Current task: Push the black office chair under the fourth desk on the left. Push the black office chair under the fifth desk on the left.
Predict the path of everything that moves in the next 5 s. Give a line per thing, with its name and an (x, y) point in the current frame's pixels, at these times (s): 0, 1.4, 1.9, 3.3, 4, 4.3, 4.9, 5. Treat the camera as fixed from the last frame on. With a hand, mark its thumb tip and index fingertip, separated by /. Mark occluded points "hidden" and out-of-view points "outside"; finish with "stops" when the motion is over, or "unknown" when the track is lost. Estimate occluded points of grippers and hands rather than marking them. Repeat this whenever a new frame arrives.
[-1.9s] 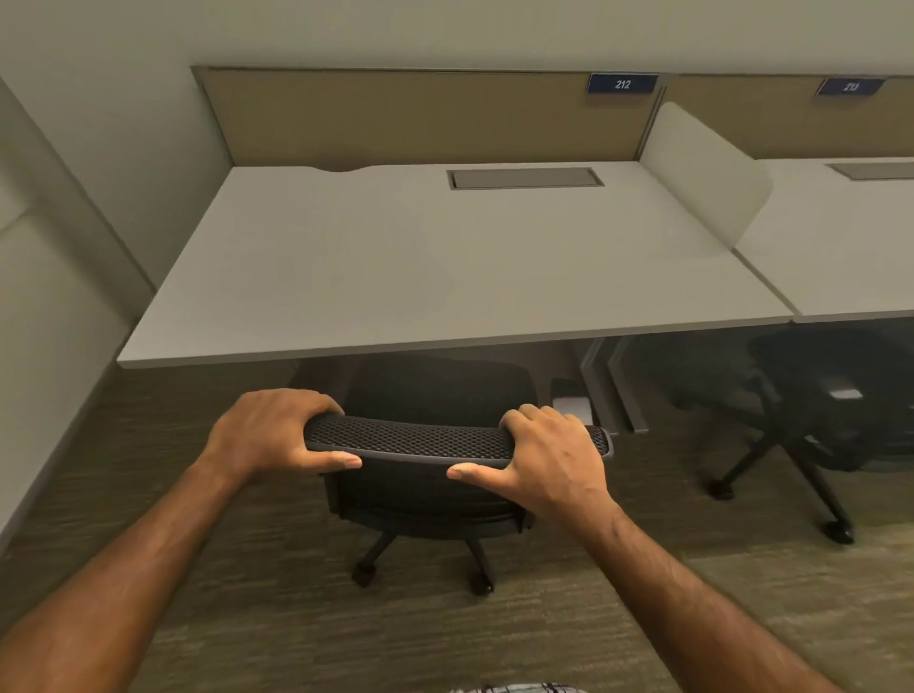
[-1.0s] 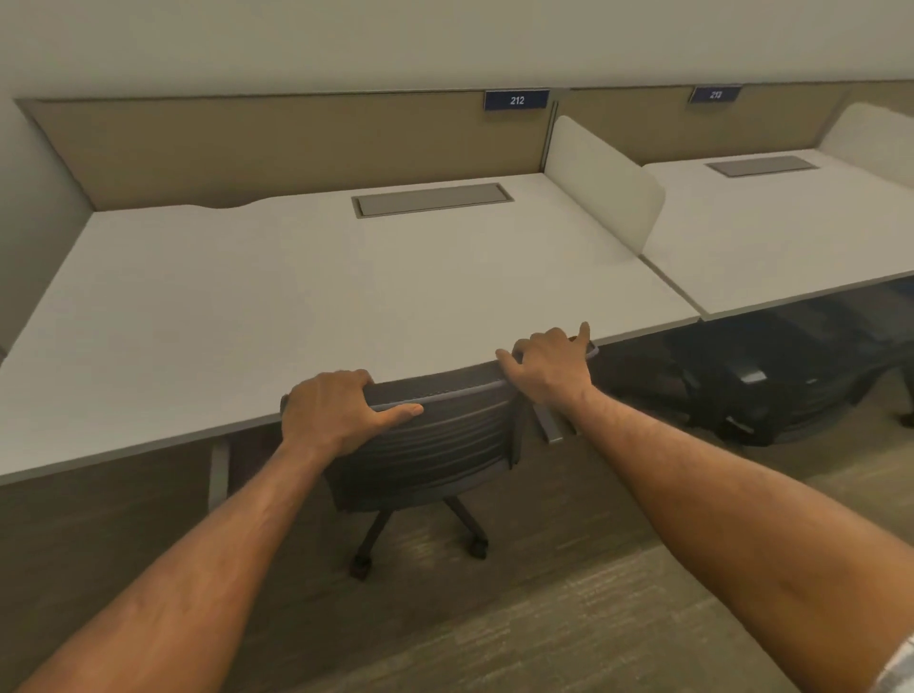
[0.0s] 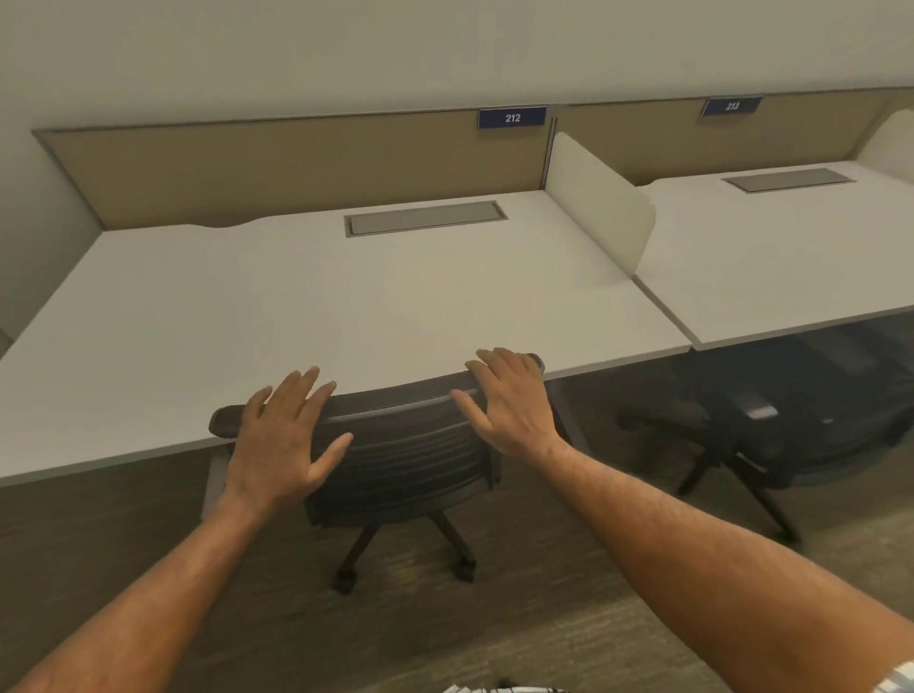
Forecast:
black office chair: (811, 414) (811, 414) (811, 414) (873, 423) (907, 386) (907, 364) outside outside
left hand: (349, 431)/(328, 384) outside/(853, 575) outside outside outside outside outside outside
right hand: (456, 387)/(474, 369) outside outside outside outside outside outside outside

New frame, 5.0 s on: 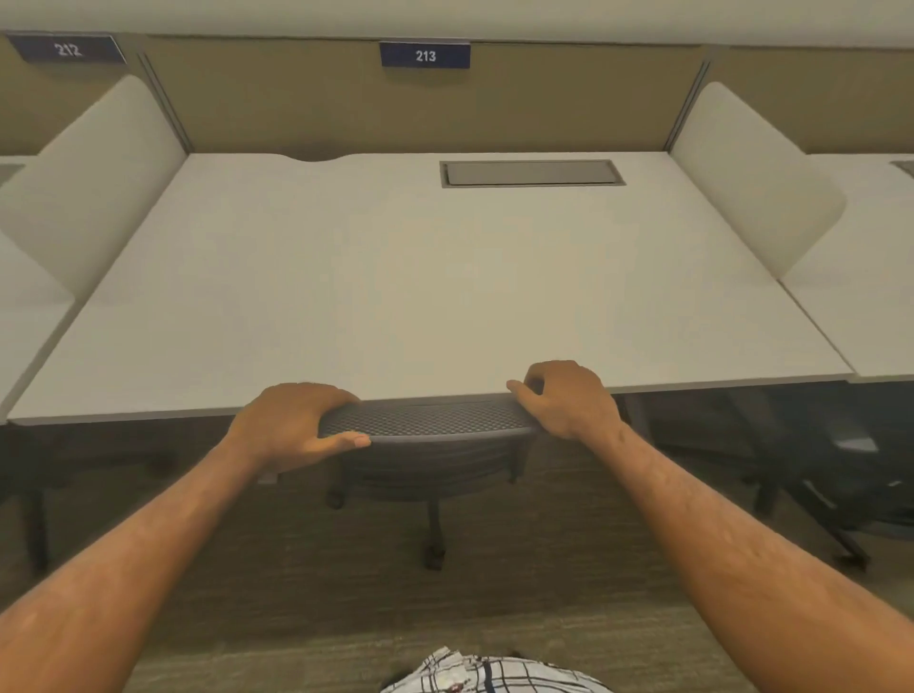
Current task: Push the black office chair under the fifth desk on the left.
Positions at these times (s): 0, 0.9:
black office chair: (431, 457) (373, 479)
left hand: (365, 432)/(357, 400) (542, 546)/(560, 473)
right hand: (510, 381)/(528, 398) (606, 558)/(638, 494)

